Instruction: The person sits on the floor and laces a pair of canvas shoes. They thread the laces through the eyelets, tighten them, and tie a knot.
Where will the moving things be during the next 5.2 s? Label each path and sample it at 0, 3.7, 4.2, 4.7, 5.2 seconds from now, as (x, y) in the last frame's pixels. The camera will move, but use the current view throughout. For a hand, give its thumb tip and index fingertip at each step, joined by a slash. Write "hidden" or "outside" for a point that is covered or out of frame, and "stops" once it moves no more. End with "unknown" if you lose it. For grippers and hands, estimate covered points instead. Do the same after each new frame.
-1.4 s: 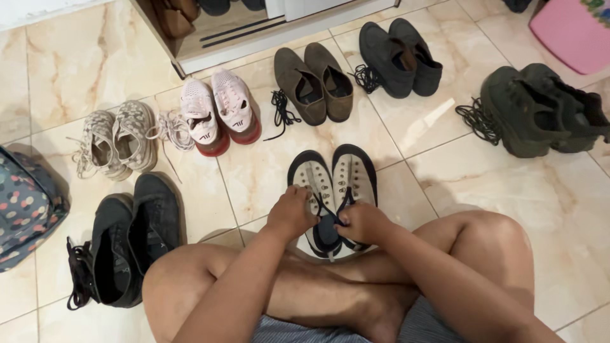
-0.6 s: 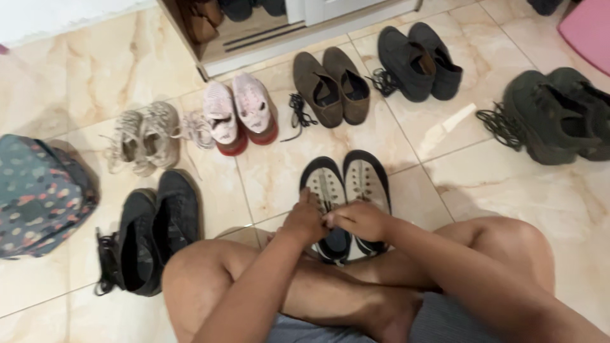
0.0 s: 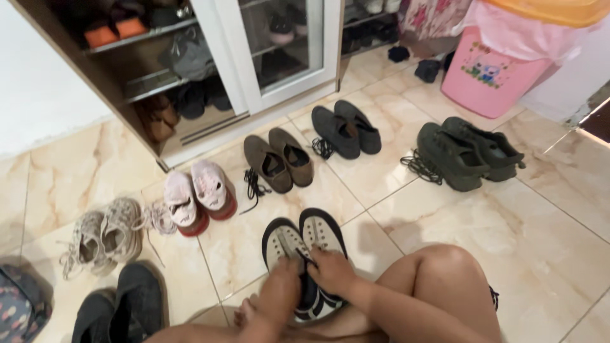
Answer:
beige canvas shoe with black trim: (291, 262) (275, 228) (273, 251) (282, 241) (275, 246)
left hand: (293, 275)/(294, 265) (278, 214)/(287, 215) (282, 242)/(290, 239) (285, 247)/(284, 249) (273, 247)/(265, 241)
right hand: (310, 265)/(312, 255) (308, 237)/(312, 238) (299, 252)/(298, 244) (329, 207)/(328, 191) (468, 273)/(474, 265)

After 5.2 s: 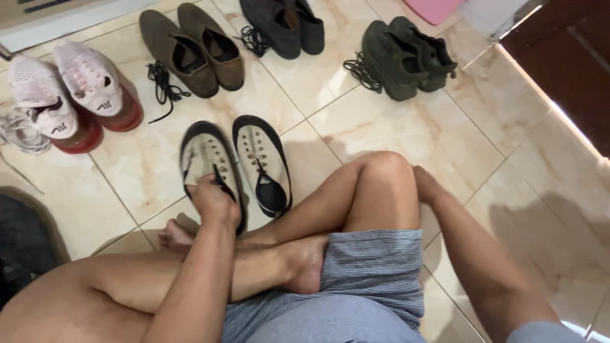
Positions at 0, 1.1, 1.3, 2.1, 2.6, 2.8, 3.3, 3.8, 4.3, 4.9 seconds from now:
beige canvas shoe with black trim: (211, 174) (191, 182) (191, 182) (191, 182) (194, 186) (198, 188) (197, 187) (197, 189) (204, 188) (213, 187)
black speckled shoelace: hidden (329, 118) (299, 135) (243, 116) (247, 149) (251, 148) (248, 146) (250, 145) (257, 143) (256, 144)
black speckled shoelace: hidden (301, 135) (295, 150) (291, 137) (297, 139) stops
left hand: (209, 175)/(198, 169) (208, 160)/(206, 148) (256, 176)/(248, 151) (131, 136)/(143, 138) (201, 188)/(193, 169) (204, 196)/(198, 183) (199, 203)/(195, 189) (187, 191)/(180, 171) (193, 166)/(181, 154) (195, 174)/(201, 153)
right hand: (398, 183)/(403, 176) (340, 99)/(335, 102) (303, 127)/(295, 131) (286, 119)/(292, 114) (234, 180)/(227, 168) (227, 191)/(224, 186) (228, 173)/(223, 170) (225, 170)/(218, 164) (224, 193)/(214, 176) (230, 182)/(222, 157)

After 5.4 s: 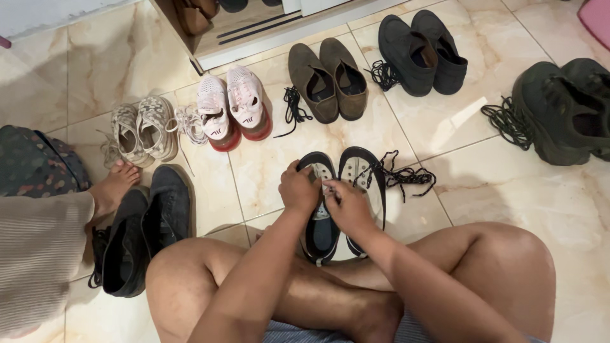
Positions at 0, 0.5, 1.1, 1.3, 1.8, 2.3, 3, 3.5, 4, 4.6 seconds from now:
beige canvas shoe with black trim: (318, 205) (320, 209) (312, 206) (312, 196) (290, 190) (287, 193) (285, 196) (284, 203) stops
black speckled shoelace: (365, 174) (367, 175) (371, 170) (378, 173) (370, 174) (357, 181) stops
left hand: (318, 179)/(310, 169) (311, 176)/(307, 175) (297, 188)/(300, 178) (299, 179)/(307, 171) (298, 191)/(308, 185) (292, 214)/(292, 205) (289, 203)/(278, 185) (284, 193)/(277, 188) (279, 200)/(276, 194) (280, 195)/(274, 188)
right hand: (327, 198)/(326, 184) (331, 202)/(331, 184) (337, 177)/(335, 165) (344, 174)/(344, 169) (333, 188)/(333, 183) (316, 213)/(313, 207) stops

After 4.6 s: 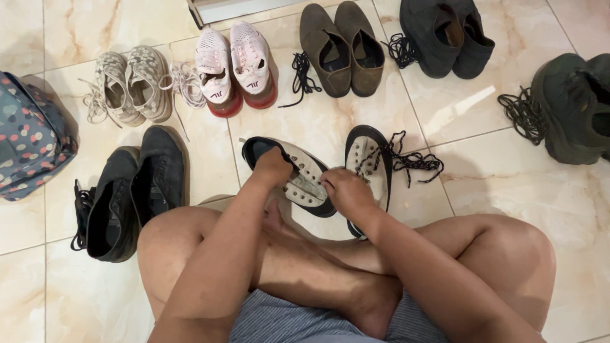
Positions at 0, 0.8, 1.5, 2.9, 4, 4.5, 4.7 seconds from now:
black speckled shoelace: (370, 156) (371, 157) (373, 158) (373, 159) (360, 163) stops
left hand: (286, 163)/(280, 156) (315, 191)/(313, 192) (344, 182)/(340, 179) (320, 189)/(320, 186) (269, 132)/(258, 121) (307, 151)/(311, 161) (294, 157)/(287, 168)
right hand: (324, 184)/(323, 180) (328, 187)/(328, 188) (336, 192)/(332, 190) (333, 190)/(332, 187) (429, 148)/(416, 129) (418, 134)/(418, 125) (407, 150)/(410, 144)

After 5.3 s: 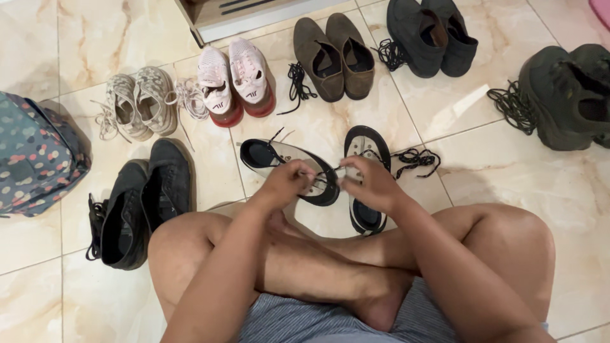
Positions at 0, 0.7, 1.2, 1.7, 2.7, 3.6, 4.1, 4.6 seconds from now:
beige canvas shoe with black trim: (289, 170) (285, 169) (289, 171) (285, 183) (287, 187) (287, 186) stops
black speckled shoelace: (329, 172) (352, 159) (360, 155) (356, 157) (356, 155) (257, 165) (295, 182) (263, 162)
left hand: (311, 177)/(312, 174) (312, 195)/(321, 186) (308, 196)/(308, 185) (314, 193)/(314, 189) (314, 186)/(321, 186) (177, 134)/(167, 131) (257, 172)/(249, 164) (228, 146)/(227, 151)
right hand: (340, 180)/(342, 163) (336, 181)/(335, 177) (330, 186)/(329, 184) (330, 186)/(331, 184) (323, 195)/(321, 182) (329, 172)/(339, 159) (336, 158)/(330, 161) (334, 157)/(329, 165)

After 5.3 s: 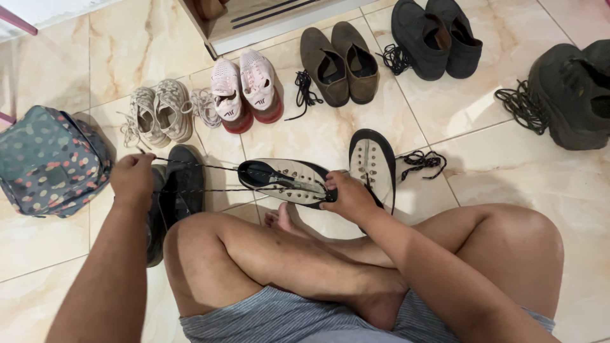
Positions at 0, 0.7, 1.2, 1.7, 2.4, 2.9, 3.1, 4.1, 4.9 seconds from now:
beige canvas shoe with black trim: (288, 182) (290, 180) (312, 173) (324, 172) (327, 176) (328, 175) (323, 174) (332, 172) (332, 172)
black speckled shoelace: (224, 179) (201, 175) (227, 186) (312, 195) (320, 197) (345, 165) (332, 173) (341, 143) (374, 151)
left hand: (149, 153)/(150, 159) (106, 150)/(103, 154) (136, 183)/(136, 188) (146, 176)/(149, 173) (314, 181)/(308, 184) (324, 188)/(326, 184) (337, 198)/(335, 172) (380, 202)/(379, 184) (338, 161)/(340, 154)
right hand: (321, 208)/(327, 177) (323, 209)/(326, 175) (356, 188)/(353, 171) (372, 184)/(363, 170) (350, 184)/(345, 174) (375, 144)/(372, 155) (349, 171)/(340, 172) (402, 136)/(387, 136) (458, 104)/(448, 95)

